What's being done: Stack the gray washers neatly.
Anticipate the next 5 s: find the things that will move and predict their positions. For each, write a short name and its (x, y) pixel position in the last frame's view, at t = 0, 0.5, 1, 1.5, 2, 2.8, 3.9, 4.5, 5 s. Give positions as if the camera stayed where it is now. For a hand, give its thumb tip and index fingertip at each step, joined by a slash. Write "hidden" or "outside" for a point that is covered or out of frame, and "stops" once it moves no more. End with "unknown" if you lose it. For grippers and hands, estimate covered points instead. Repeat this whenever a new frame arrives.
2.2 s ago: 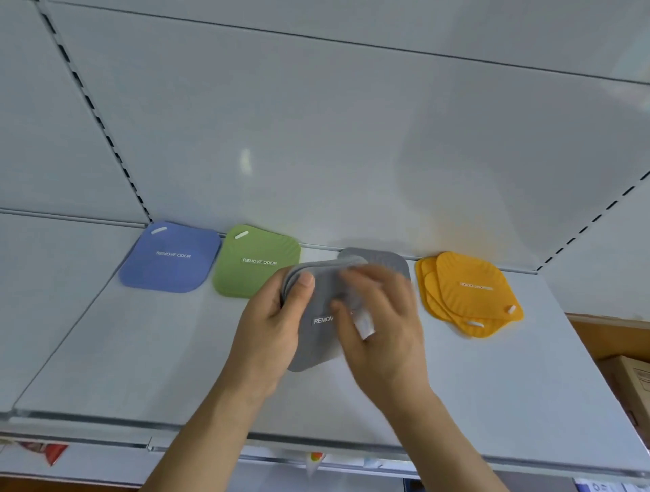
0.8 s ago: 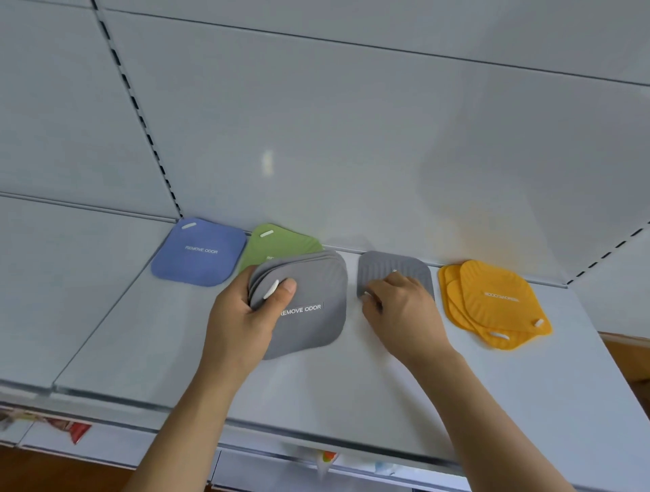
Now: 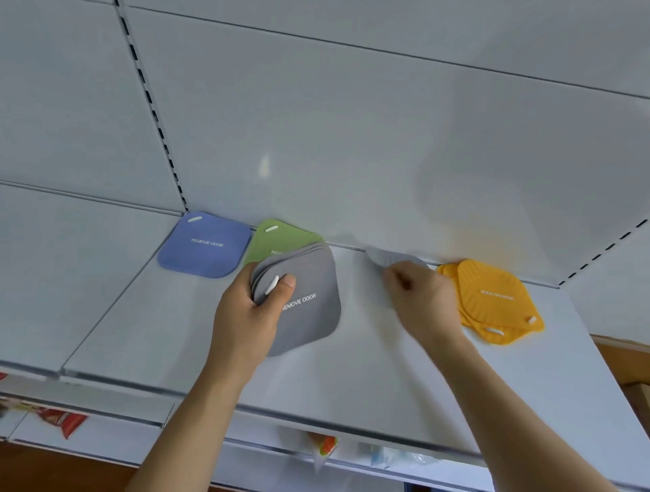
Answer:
stack of gray silicone washers: (297, 299) (334, 307) (362, 304) (379, 312) (390, 305) (384, 302) (385, 299) (371, 267) (368, 272)
gray silicone washer: (401, 270) (366, 293) (374, 313) (383, 319) hidden hidden hidden hidden hidden
left hand: (288, 277)/(285, 263) (334, 271)/(338, 270) (325, 257)/(342, 277) (373, 294)/(366, 282) (392, 309)/(362, 284) (355, 310)/(356, 282) (357, 298)/(361, 286) (344, 264)/(330, 244) (339, 270)/(340, 249)
right hand: (394, 279)/(397, 295) (350, 294)/(336, 284) (396, 292)/(408, 291) (407, 321)/(409, 303) (392, 318)/(418, 311) (398, 320)/(405, 298) (401, 326)/(406, 305) (394, 284)/(399, 262) (399, 281)/(408, 256)

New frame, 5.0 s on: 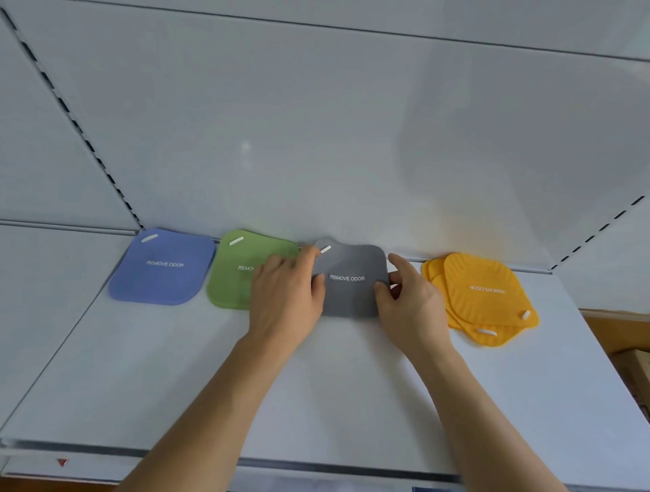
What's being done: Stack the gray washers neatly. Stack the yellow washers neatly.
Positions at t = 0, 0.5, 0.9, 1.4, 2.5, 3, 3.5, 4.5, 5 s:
stack of yellow silicone washers: (483, 293) (483, 293) (483, 293) (483, 293) (483, 293) (484, 292) (535, 332) (433, 337) (479, 328)
yellow silicone washer: hidden hidden hidden hidden hidden hidden (522, 307) (516, 284) (477, 325)
left hand: (316, 278)/(315, 256) (312, 281)/(309, 269) (336, 320)/(326, 297) (335, 312)/(327, 296) (417, 368)/(415, 358) (450, 352)/(443, 339) (525, 345)/(515, 370) (420, 327)/(409, 325) (462, 307)/(468, 307)
right hand: (381, 284)/(390, 255) (384, 291)/(382, 276) (366, 319)/(378, 292) (366, 316)/(379, 294) (459, 371)/(456, 363) (505, 324)/(502, 309) (532, 357)/(519, 351) (579, 292)/(550, 303) (470, 348)/(454, 323)

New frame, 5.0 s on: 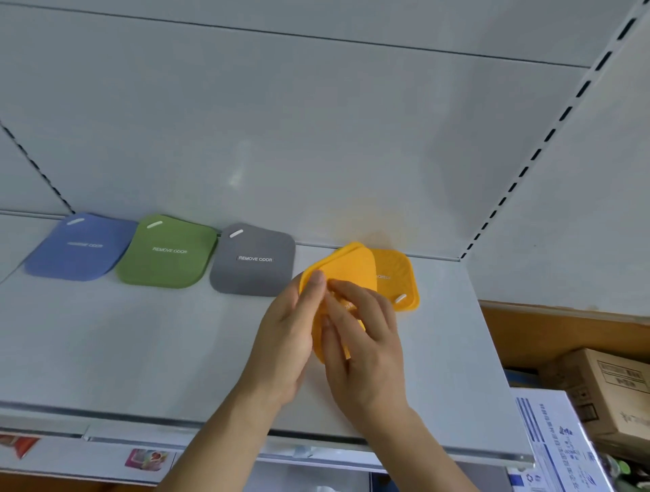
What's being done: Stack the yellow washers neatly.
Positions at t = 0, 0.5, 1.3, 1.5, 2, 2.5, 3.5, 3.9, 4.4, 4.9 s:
stack of yellow silicone washers: (335, 296) (311, 309) (322, 311) (323, 313) (344, 323) (349, 318) (295, 299) (328, 302) (321, 305) (321, 304)
yellow silicone washer: (343, 296) (312, 312) hidden hidden hidden hidden hidden hidden hidden hidden
yellow silicone washer: (384, 279) (375, 277) (326, 315) (327, 319) hidden hidden hidden hidden hidden hidden
yellow silicone washer: hidden hidden (380, 278) (380, 278) (380, 278) (380, 278) (411, 264) (337, 303) (322, 309) hidden
left hand: (320, 277)/(338, 280) (284, 272)/(292, 269) (302, 267)/(317, 271) (312, 281)/(314, 270) (341, 313)/(331, 290) (333, 313)/(337, 298) (284, 273)/(280, 258) (314, 282)/(328, 274) (302, 268)/(313, 265) (302, 264)/(312, 258)
right hand: (336, 317)/(326, 295) (396, 313)/(395, 297) (332, 300)/(314, 284) (351, 308)/(347, 288) (360, 327)/(371, 315) (362, 318)/(375, 311) (448, 268)/(432, 273) (325, 284)/(319, 278) (403, 290)/(389, 270) (398, 303)/(391, 300)

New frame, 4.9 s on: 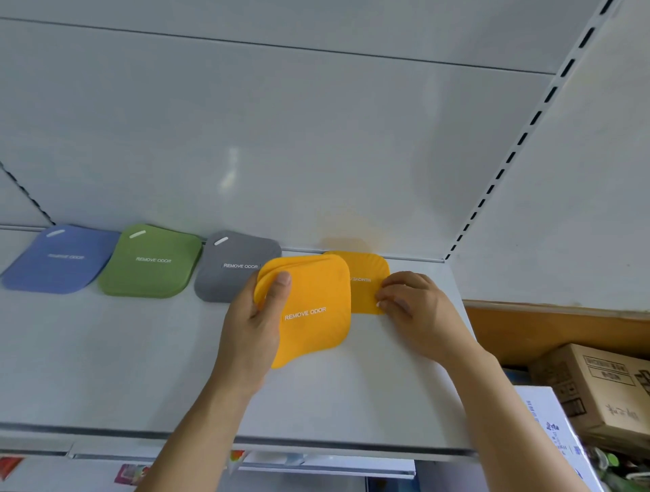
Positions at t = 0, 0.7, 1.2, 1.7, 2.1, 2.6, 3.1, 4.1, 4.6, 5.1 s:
stack of yellow silicone washers: (305, 309) (294, 312) (288, 312) (278, 308) (300, 302) (307, 313) (305, 306) (344, 312) (347, 304) (344, 305)
yellow silicone washer: (360, 281) (353, 282) (354, 281) (391, 229) (364, 297) (322, 310) (329, 321) hidden hidden hidden
left hand: (284, 270)/(295, 264) (269, 276)/(284, 268) (262, 271)/(274, 267) (252, 269)/(264, 264) (273, 256)/(285, 251) (317, 280)/(309, 265) (284, 268)/(300, 274) (346, 313)/(317, 298) (319, 319)/(322, 299) (310, 316)/(311, 307)
right hand: (385, 306)/(378, 303) (382, 302)/(380, 303) (382, 278)/(384, 252) (422, 238)/(416, 237) (420, 289)/(398, 281) (326, 289)/(322, 253) (377, 289)/(363, 290) (353, 322)/(358, 302) (370, 325)/(368, 303) (374, 324)/(372, 310)

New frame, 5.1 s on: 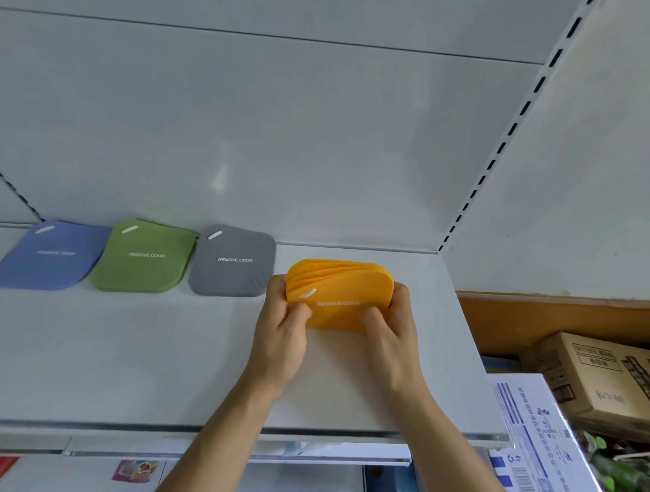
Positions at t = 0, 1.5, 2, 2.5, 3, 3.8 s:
stack of yellow silicone washers: (339, 296) (328, 270) (325, 268) stops
left hand: (306, 308)/(306, 299) (292, 266)/(293, 260) (287, 264)/(292, 261) (306, 275)/(291, 265) (311, 299)/(297, 277) (310, 297)/(304, 279)
right hand: (369, 314)/(367, 301) (363, 279)/(361, 251) (358, 279)/(357, 257) (341, 287)/(354, 269) (336, 301)/(348, 270) (340, 301)/(347, 273)

